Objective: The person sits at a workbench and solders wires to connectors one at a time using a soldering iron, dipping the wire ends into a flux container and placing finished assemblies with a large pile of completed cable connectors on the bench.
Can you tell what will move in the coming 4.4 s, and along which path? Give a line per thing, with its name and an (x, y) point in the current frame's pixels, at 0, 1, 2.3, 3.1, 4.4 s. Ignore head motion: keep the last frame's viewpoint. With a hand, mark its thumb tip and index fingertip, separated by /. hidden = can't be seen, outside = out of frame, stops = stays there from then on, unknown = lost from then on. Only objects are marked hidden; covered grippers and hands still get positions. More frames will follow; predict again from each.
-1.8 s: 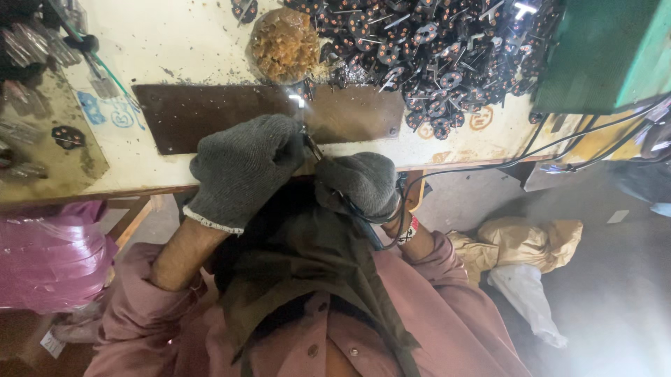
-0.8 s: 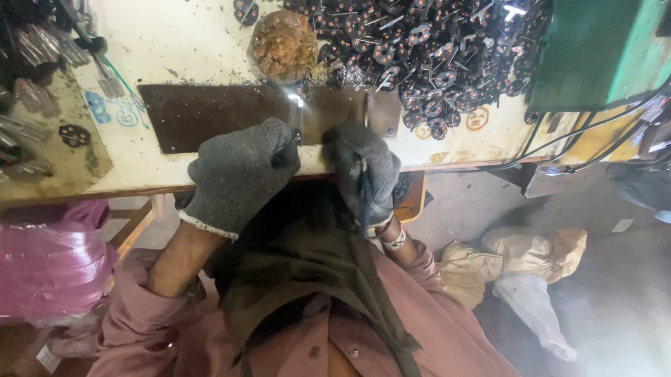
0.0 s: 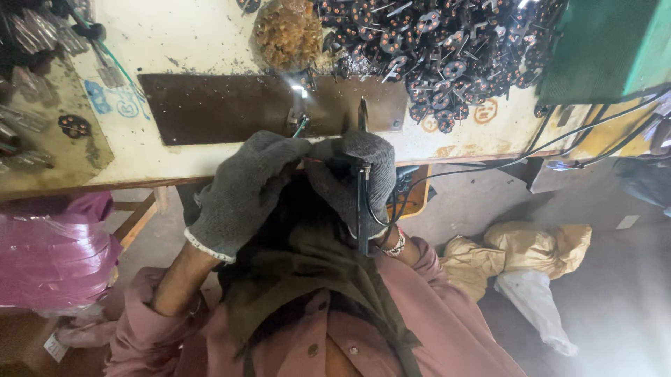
soldering iron with blue handle: (363, 183) (373, 172) (344, 168) (361, 190) (352, 195)
black cable with red, green and white wires: (294, 141) (300, 140) (299, 154) (295, 132) hidden
left hand: (290, 167)/(302, 143) (300, 155)/(300, 146) (301, 160)/(294, 146) (293, 136)/(289, 133) (295, 142)/(289, 137)
right hand: (315, 160)/(320, 149) (326, 152)/(335, 133) (326, 148)/(325, 124) (334, 177)/(335, 161) (328, 178)/(332, 169)

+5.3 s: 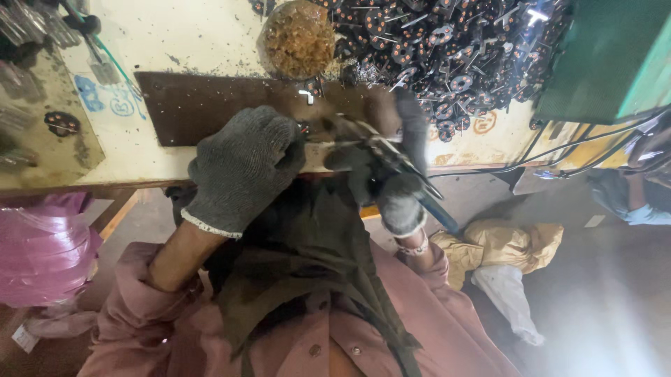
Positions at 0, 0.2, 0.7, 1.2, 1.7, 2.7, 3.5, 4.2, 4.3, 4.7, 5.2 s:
soldering iron with blue handle: (404, 170) (383, 188) (400, 175) (388, 164) (344, 168) (355, 173) (374, 170) (349, 168) (349, 168) (358, 195) (354, 192)
black cable with red, green and white wires: (298, 134) (266, 133) (269, 127) (251, 147) (246, 149) (289, 136) (281, 117) (282, 135) (282, 137) (283, 147) hidden
round black connector: (303, 129) (273, 130) (276, 126) (274, 122) (269, 127) (300, 129) (295, 120) (310, 127) (310, 126) (307, 127) (305, 123)
round black connector with metal pin: (309, 91) (309, 91) (309, 91) (320, 108) (329, 123) (297, 167) (345, 103) stops
left hand: (298, 146)/(291, 138) (271, 139)/(266, 137) (266, 133)/(260, 142) (264, 124)/(259, 137) (266, 141)/(261, 146) (311, 188)/(291, 154) (283, 143)/(288, 119) (298, 143)/(296, 128) (297, 142)/(295, 126) (297, 134)/(294, 131) (296, 140)/(295, 127)
right hand: (377, 157)/(388, 137) (351, 176)/(367, 155) (369, 136)/(388, 124) (355, 117)/(376, 105) (331, 144)/(332, 126) (319, 164)/(336, 132) (347, 144)/(354, 134) (309, 147)/(330, 130) (304, 145)/(326, 127) (337, 170)/(337, 155) (326, 176)/(335, 164)

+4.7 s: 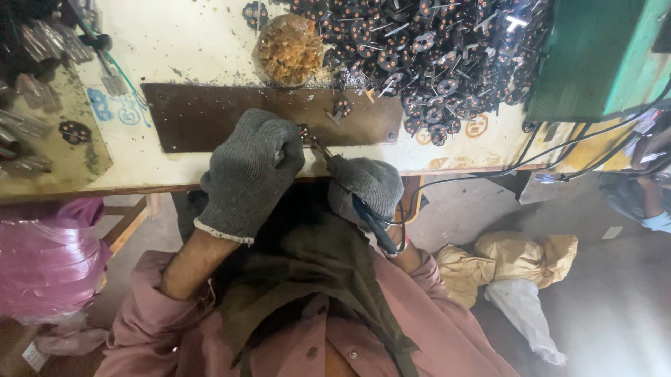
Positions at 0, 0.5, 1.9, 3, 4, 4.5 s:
soldering iron with blue handle: (356, 201) (352, 198) (372, 174) (342, 170) (393, 160) (388, 157)
black cable with red, green and white wires: (281, 154) hidden (182, 213) hidden hidden hidden
round black connector: (304, 134) (302, 131) (290, 136) hidden hidden hidden
left hand: (294, 141)/(291, 138) (294, 147)/(292, 134) (282, 152)/(284, 141) (297, 156)/(294, 141) (295, 107)/(279, 92) (209, 175)/(194, 161)
right hand: (335, 177)/(335, 162) (324, 183)/(332, 170) (345, 149)/(351, 135) (328, 142)/(326, 125) (378, 132)/(398, 111) (371, 132)/(387, 118)

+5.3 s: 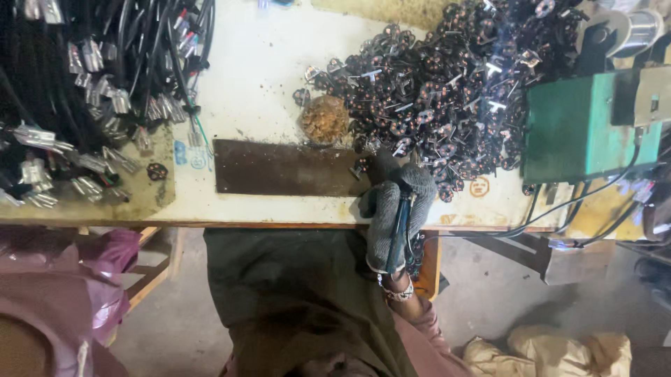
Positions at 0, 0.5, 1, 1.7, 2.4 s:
soldering iron with blue handle: (404, 215) (401, 218) (402, 215) (392, 214) (405, 251)
left hand: (210, 203)/(195, 186) (188, 187)/(169, 166) (169, 184)/(143, 161) (23, 70)/outside (206, 160)/(228, 158)
right hand: (388, 186)/(395, 182) (391, 184)/(394, 182) (384, 178)/(384, 182) (372, 175)/(367, 152) (363, 197)/(365, 182)

